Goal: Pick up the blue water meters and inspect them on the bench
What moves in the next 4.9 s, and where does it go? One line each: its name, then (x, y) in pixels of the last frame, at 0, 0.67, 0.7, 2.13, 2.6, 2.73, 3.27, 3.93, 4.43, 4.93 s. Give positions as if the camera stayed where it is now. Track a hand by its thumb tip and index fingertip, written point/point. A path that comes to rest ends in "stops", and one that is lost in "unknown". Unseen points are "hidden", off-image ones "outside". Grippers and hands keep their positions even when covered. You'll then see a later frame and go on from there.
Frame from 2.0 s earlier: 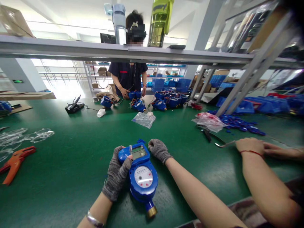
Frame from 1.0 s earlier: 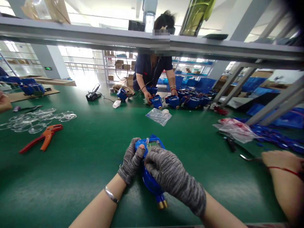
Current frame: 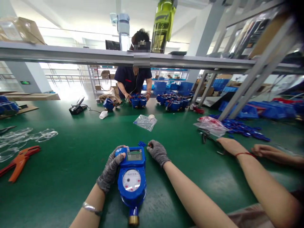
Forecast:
blue water meter: (132, 177) (134, 177) (134, 177) (133, 177) (133, 176) (132, 176) (121, 181) (124, 176) stops
left hand: (123, 153)/(125, 146) (127, 154)/(127, 147) (127, 154)/(127, 147) (131, 156)/(132, 150) (128, 156)/(128, 148) (128, 155)/(127, 148) (109, 176)/(101, 168) (111, 164)/(110, 156) stops
right hand: (149, 147)/(149, 145) (152, 148)/(153, 149) (152, 148)/(152, 149) (149, 160)/(147, 158) (144, 158)/(143, 153) (145, 157)/(145, 153) (146, 182)/(143, 178) (147, 144)/(147, 145) (151, 147)/(150, 147) (152, 148)/(151, 148)

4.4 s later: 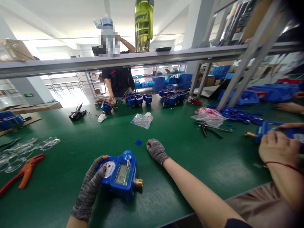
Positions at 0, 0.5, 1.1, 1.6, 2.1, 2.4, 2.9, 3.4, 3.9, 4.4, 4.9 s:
blue water meter: (119, 175) (115, 180) (122, 184) (124, 185) (124, 191) (119, 197) (111, 211) outside outside hidden hidden
left hand: (106, 166)/(105, 158) (105, 165)/(104, 159) (107, 161)/(109, 154) (107, 161)/(108, 154) (107, 162)/(108, 155) (108, 161)/(110, 156) (111, 202)/(106, 171) (46, 176)/(15, 180) (37, 178)/outside (100, 174)/(93, 166) (99, 174)/(93, 166)
right hand: (148, 145)/(148, 145) (149, 146)/(148, 145) (139, 165)/(138, 164) (141, 172)/(138, 170) (134, 170)/(133, 165) (134, 172)/(132, 164) (143, 152)/(142, 152) (145, 153)/(145, 148) stops

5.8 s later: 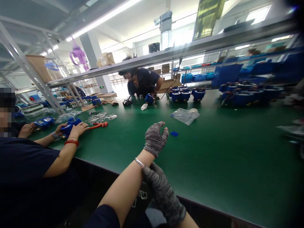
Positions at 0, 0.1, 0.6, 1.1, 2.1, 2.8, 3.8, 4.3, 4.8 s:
left hand: (167, 129)/(164, 124) (167, 129)/(166, 125) (173, 131)/(171, 127) (159, 122)/(166, 122) (153, 123)/(156, 123) (145, 127)/(148, 125) (129, 115)/(132, 111) (131, 117)/(134, 116) (132, 126)/(135, 125)
right hand: (144, 166)/(140, 158) (146, 165)/(142, 157) (152, 161)/(148, 149) (149, 170)/(143, 161) (155, 173)/(145, 165) (152, 189)/(142, 177) (130, 207)/(133, 180) (130, 208)/(133, 179) (132, 202)/(132, 182)

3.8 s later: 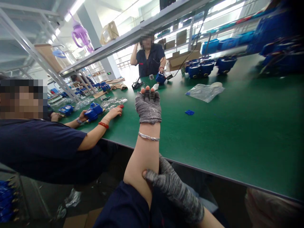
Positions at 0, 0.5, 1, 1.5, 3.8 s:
left hand: (140, 92)/(142, 88) (142, 95)/(145, 93) (143, 105)/(146, 104) (132, 107)/(139, 104) unknown
right hand: (145, 171)/(147, 152) (145, 171)/(147, 151) (147, 167)/(146, 154) (146, 169)/(145, 155) (178, 133)/(178, 130)

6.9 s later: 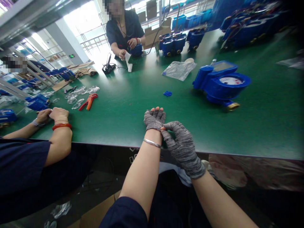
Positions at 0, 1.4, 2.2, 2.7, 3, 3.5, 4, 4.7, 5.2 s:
blue water meter: (222, 84) (222, 84) (222, 84) (195, 96) (177, 103) (158, 110) (157, 104) (159, 104) (159, 102)
left hand: (148, 111)/(153, 110) (173, 118)/(171, 113) (176, 120)/(171, 115) (171, 107)/(169, 105) (160, 89)/(163, 92) (155, 97)/(157, 94) (152, 91)/(151, 92) stops
right hand: (165, 131)/(163, 130) (156, 167)/(148, 152) unknown

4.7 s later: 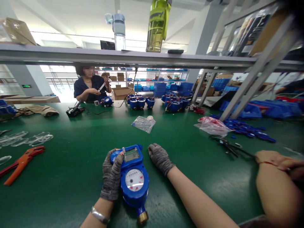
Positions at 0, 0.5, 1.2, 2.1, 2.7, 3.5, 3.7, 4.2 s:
blue water meter: (133, 176) (133, 175) (133, 176) (133, 174) (132, 174) (132, 175) (131, 174) (128, 182)
right hand: (150, 150)/(150, 150) (149, 156)/(148, 156) (144, 169)/(142, 168) (144, 145)/(142, 144) (149, 149)/(148, 149) (148, 148)/(148, 147) (138, 156)/(138, 155) (123, 171)/(123, 172)

